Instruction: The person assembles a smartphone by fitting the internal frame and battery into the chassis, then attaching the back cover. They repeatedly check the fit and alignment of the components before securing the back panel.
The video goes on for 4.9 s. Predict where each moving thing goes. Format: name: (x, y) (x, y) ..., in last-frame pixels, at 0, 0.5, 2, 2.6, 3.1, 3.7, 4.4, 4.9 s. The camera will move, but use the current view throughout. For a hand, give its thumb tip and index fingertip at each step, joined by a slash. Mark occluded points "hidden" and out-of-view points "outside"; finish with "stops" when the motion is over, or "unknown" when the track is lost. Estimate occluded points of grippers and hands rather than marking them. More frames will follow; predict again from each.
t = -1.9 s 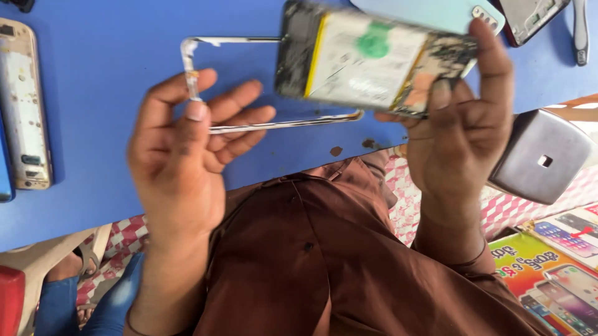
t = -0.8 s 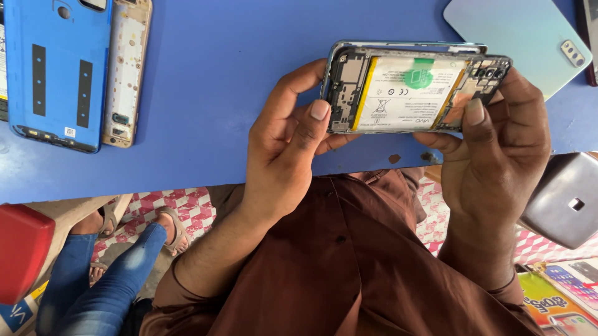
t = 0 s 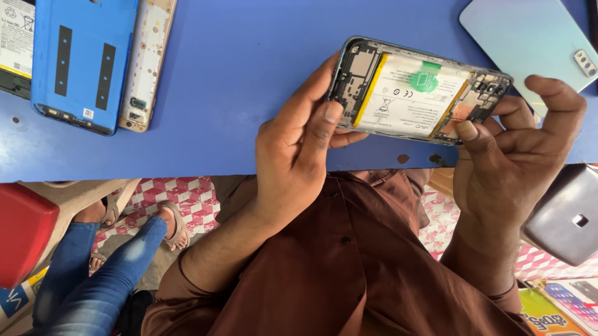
open smartphone body with battery: (419, 93) (414, 107) (460, 89) (442, 73) (429, 82) (407, 83) (362, 67) (389, 74)
thin silver-blue phone rim frame: (418, 91) (416, 102) (456, 81) (439, 71) (429, 82) (405, 76) (481, 90) (394, 78)
left hand: (336, 110)/(336, 63) (343, 124)/(334, 71) (360, 137)/(364, 114) (354, 132)/(363, 110) (374, 143)/(371, 92) (377, 57)/(374, 13) (321, 33)/(335, 16) (381, 50)/outside
right hand: (466, 119)/(526, 86) (512, 114)/(500, 99) (532, 85)/(526, 58) (490, 73)/(492, 46) (467, 92)/(477, 33) (451, 82)/(443, 77) (536, 56)/(520, 51) (442, 41)/(439, 27)

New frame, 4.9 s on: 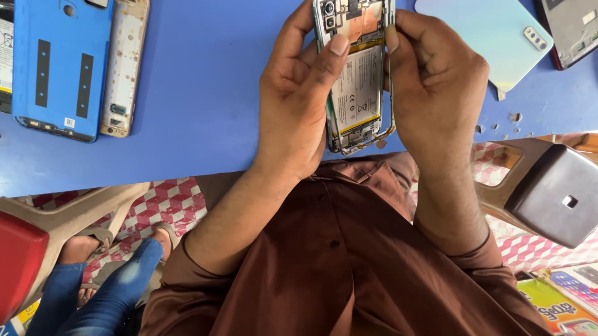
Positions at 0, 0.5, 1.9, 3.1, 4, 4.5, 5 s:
open smartphone body with battery: (351, 67) (356, 73) (338, 76) (363, 61) (368, 57) (362, 59) (368, 67)
thin silver-blue phone rim frame: (357, 71) (359, 76) (377, 62) (362, 61) (370, 55) (365, 57) (370, 65)
left hand: (338, 45)/(332, 4) (338, 56)/(330, 15) (300, 50)/(312, 34) (340, 17)/outside (337, 19)/outside (340, 21)/outside (347, 25)/(340, 9)
right hand: (394, 33)/(390, 22) (395, 45)/(389, 36) (405, 64)/(410, 33) (385, 76)/(373, 60) (397, 70)/(373, 75) (399, 75)/(370, 59) (387, 69)/(387, 64)

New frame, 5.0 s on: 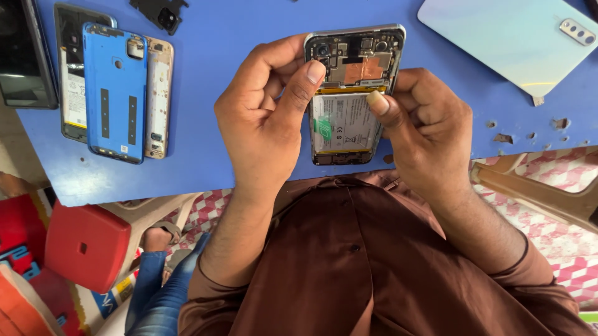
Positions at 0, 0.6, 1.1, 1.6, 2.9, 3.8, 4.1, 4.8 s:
open smartphone body with battery: (350, 98) (348, 126) (352, 120) (360, 110) (379, 109) (378, 126) (372, 121) (368, 118)
thin silver-blue phone rim frame: (351, 96) (348, 124) (352, 118) (360, 108) (380, 105) (378, 121) (372, 118) (369, 115)
left hand: (317, 66)/(311, 50) (328, 92)/(322, 74) (334, 85)/(324, 63) (344, 70)/(330, 49) (311, 132)/(294, 108) (306, 125)/(296, 110) (302, 123)/(296, 114) (314, 125)/(304, 112)
right hand: (373, 97)/(378, 88) (381, 71)/(392, 56) (389, 72)/(402, 51) (412, 76)/(422, 74) (462, 104)/(472, 83) (456, 132)/(466, 113) (449, 129)/(457, 108) (416, 128)/(433, 109)

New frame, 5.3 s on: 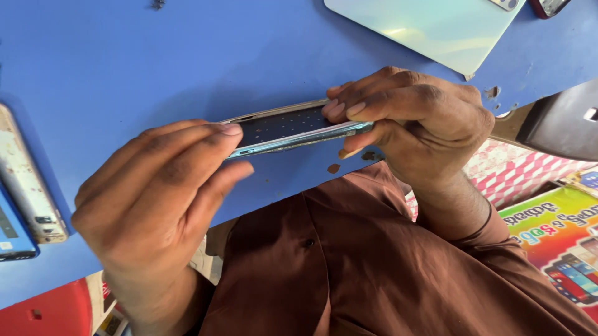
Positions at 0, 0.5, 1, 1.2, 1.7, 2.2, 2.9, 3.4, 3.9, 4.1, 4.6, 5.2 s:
open smartphone body with battery: (290, 128) (298, 128) (281, 135) (281, 134) (285, 130) (287, 127) (263, 121) (270, 137) (292, 110) (262, 120) (287, 86) (303, 95)
thin silver-blue phone rim frame: (290, 125) (298, 124) (277, 125) (278, 124) (284, 122) (287, 120) (258, 115) (260, 130) (260, 126) (254, 123) (253, 111) (257, 130)
left hand: (246, 151)/(220, 133) (248, 144)/(228, 131) (238, 151)/(220, 130) (243, 155)/(226, 124) (225, 135)/(218, 105) (222, 140)/(214, 107) (216, 146)/(211, 108) (213, 148)/(230, 125) (170, 133)/(200, 123) (152, 153)/(169, 112) (170, 153)/(155, 103) (198, 248)/(137, 122)
right hand: (341, 136)/(359, 110) (340, 121)/(368, 100) (352, 131)/(368, 97) (343, 129)/(363, 101) (387, 127)/(368, 84) (381, 137)/(375, 83) (342, 105)/(340, 49) (338, 91)/(332, 61) (349, 69)/(346, 64) (355, 64)/(348, 55) (358, 63)/(342, 49) (360, 98)/(343, 57)

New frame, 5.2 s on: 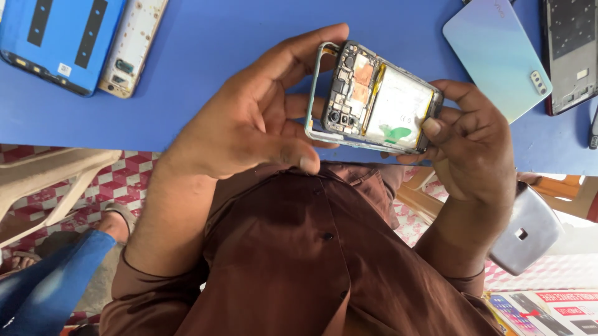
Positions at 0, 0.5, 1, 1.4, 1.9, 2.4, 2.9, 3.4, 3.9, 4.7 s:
open smartphone body with battery: (381, 101) (420, 124) (388, 108) (376, 100) (356, 112) (375, 111) (366, 95) (381, 116) (389, 156) (412, 113)
thin silver-blue phone rim frame: (367, 101) (361, 99) (381, 103) (362, 102) (347, 111) (367, 109) (363, 94) (378, 111) (389, 150) (411, 106)
left hand: (323, 158)/(338, 35) (328, 146)/(327, 22) (354, 123)/(343, 35) (342, 114)/(338, 34) (338, 148)/(349, 35) (362, 168)/(363, 41) (365, 121)/(352, 31) (368, 127)/(392, 70) (395, 154)/(428, 119) (411, 116)/(420, 72)
right hand: (431, 120)/(428, 87) (467, 139)/(494, 128) (444, 146)/(454, 137) (421, 157)/(432, 140) (373, 178)/(381, 168) (359, 188)/(388, 158) (344, 157)/(375, 144) (409, 136)/(420, 126) (422, 137)/(419, 157) (460, 109)/(456, 74)

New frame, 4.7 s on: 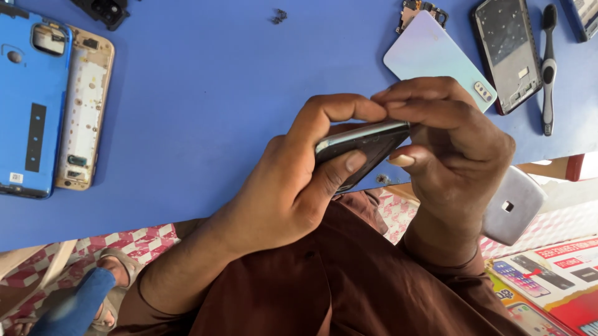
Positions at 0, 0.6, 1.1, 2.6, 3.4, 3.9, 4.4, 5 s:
open smartphone body with battery: (363, 152) (371, 159) (325, 121) (374, 158) (291, 133) (361, 123) (382, 132) (412, 145)
thin silver-blue phone rim frame: (361, 146) (372, 154) (325, 120) (371, 152) (293, 129) (362, 120) (383, 130) (412, 146)
left hand: (362, 155)/(366, 110) (383, 166)/(394, 113) (331, 102)/(328, 61) (340, 178)/(345, 126) (257, 73)/(246, 63) (356, 73)/(354, 45) (381, 97)/(371, 85) (402, 173)/(409, 158)
right hand: (400, 151)/(399, 108) (395, 145)/(418, 133) (365, 164)/(373, 146) (419, 145)/(418, 138) (398, 134)/(374, 123) (396, 100)/(404, 102) (414, 134)/(431, 107) (456, 147)/(463, 149)

